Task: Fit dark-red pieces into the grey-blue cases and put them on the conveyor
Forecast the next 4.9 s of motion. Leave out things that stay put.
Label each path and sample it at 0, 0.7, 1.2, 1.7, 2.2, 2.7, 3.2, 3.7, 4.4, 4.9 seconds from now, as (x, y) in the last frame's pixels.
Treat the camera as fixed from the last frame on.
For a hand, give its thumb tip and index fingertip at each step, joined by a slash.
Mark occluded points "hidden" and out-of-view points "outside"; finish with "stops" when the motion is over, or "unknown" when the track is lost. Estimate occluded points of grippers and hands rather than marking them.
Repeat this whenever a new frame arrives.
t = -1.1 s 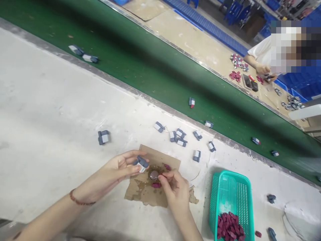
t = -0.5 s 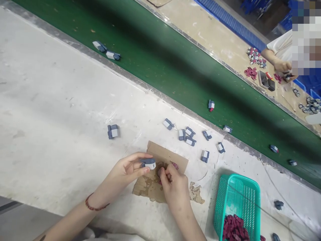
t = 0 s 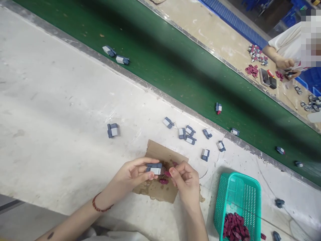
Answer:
grey-blue case with white panel: (154, 169) (160, 177) (205, 188) (226, 155) (240, 132) stops
small dark-red piece: (168, 174) (168, 184) (211, 194) (231, 160) (244, 136) stops
grey-blue case with white panel: (235, 132) (235, 132) (235, 132) (235, 132) (257, 145) (281, 160) (147, 166) (141, 168) (163, 173) (165, 173)
small dark-red piece: hidden hidden hidden hidden (259, 235) (241, 229) (170, 180) (171, 178) (173, 175) (169, 172)
left hand: (156, 172)/(159, 163) (160, 180)/(165, 169) (194, 181)/(192, 170) (224, 122)/(225, 123) (265, 165)/(268, 160) (255, 152)/(256, 146) (152, 151)/(147, 145) (147, 166)/(145, 160) (160, 174)/(170, 166) (161, 174)/(172, 169)
right hand: (169, 166)/(175, 178) (165, 175)/(169, 184) (210, 206)/(201, 201) (227, 227)/(223, 229) (269, 239)/(255, 227) (250, 227)/(239, 234) (173, 179)/(170, 190) (163, 171)/(161, 181) (180, 167)/(177, 177) (173, 167)/(170, 177)

